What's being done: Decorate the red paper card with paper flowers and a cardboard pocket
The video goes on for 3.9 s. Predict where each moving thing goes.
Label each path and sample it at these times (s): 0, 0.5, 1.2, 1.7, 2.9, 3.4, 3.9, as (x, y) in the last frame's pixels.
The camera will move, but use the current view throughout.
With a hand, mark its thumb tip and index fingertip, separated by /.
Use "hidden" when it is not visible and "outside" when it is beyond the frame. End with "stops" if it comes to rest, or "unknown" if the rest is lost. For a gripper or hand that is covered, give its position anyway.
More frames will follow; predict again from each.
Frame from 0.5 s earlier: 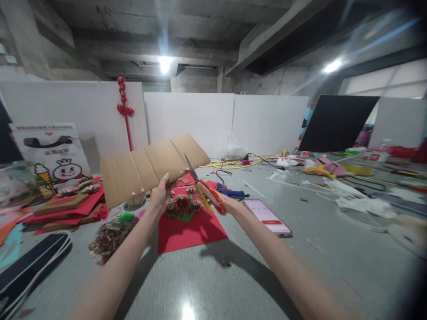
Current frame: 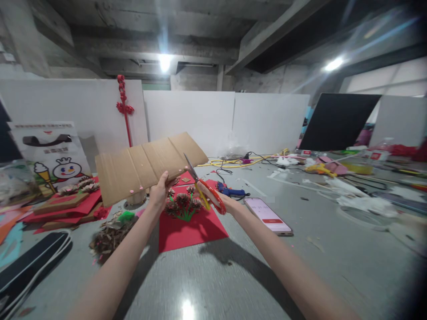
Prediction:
large brown cardboard sheet: (151, 166) (154, 166) (154, 165) (155, 162) stops
left hand: (168, 173)/(171, 172) (170, 174)/(173, 173) (172, 173)/(176, 172) (172, 173)/(175, 173) (175, 173)/(181, 175) stops
right hand: (194, 183)/(191, 190) (196, 183)/(199, 197) (194, 184)/(202, 197) (194, 184)/(202, 197) (196, 183)/(202, 197) (196, 182)/(201, 197) (196, 182)/(204, 196)

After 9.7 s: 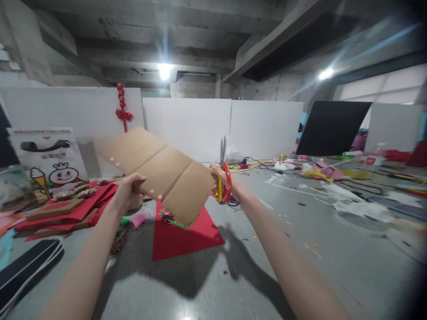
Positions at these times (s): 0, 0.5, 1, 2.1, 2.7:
large brown cardboard sheet: (160, 172) (177, 203) (203, 160) (164, 137) (183, 143)
red and yellow scissors: (223, 175) (213, 177) (240, 171) hidden (200, 186)
right hand: (210, 163)/(209, 176) (200, 191)/(209, 185) (217, 166)/(230, 171) unknown

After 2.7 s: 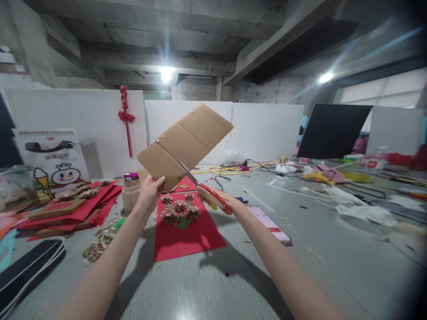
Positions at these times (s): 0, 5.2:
large brown cardboard sheet: (185, 145) (185, 185)
red and yellow scissors: (202, 188) (215, 217)
left hand: (166, 177)/(162, 173) (169, 194)/(167, 189)
right hand: (194, 188)/(203, 200) (213, 216)/(214, 213)

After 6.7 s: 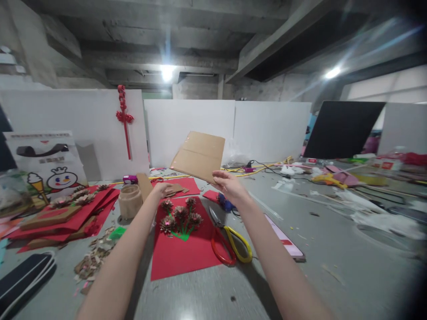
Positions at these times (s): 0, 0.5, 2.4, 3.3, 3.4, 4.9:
large brown cardboard sheet: (199, 156) (184, 168) (175, 172) (198, 223) (196, 224) (193, 231)
red and yellow scissors: (225, 236) (225, 236) (232, 175) (216, 179) (216, 180) (214, 185)
small brown cardboard piece: (173, 189) (148, 203) stops
left hand: (176, 185)/(173, 181) (147, 176)/(155, 182) (153, 179)/(153, 173) (160, 191)/(159, 188) (160, 190)/(158, 187) (155, 190)/(153, 186)
right hand: (214, 179)/(214, 174) (214, 184)/(213, 172) (232, 184)/(235, 185) (205, 191)/(211, 187) (204, 191)/(210, 188) (201, 195)/(201, 190)

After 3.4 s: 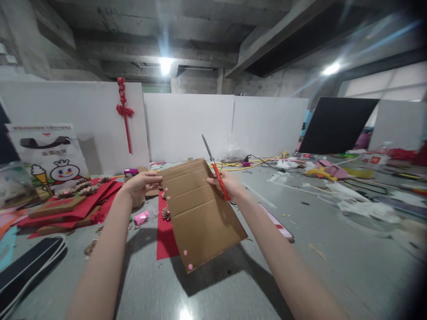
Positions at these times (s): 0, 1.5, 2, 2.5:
large brown cardboard sheet: (197, 210) (194, 215) (189, 195) (185, 178)

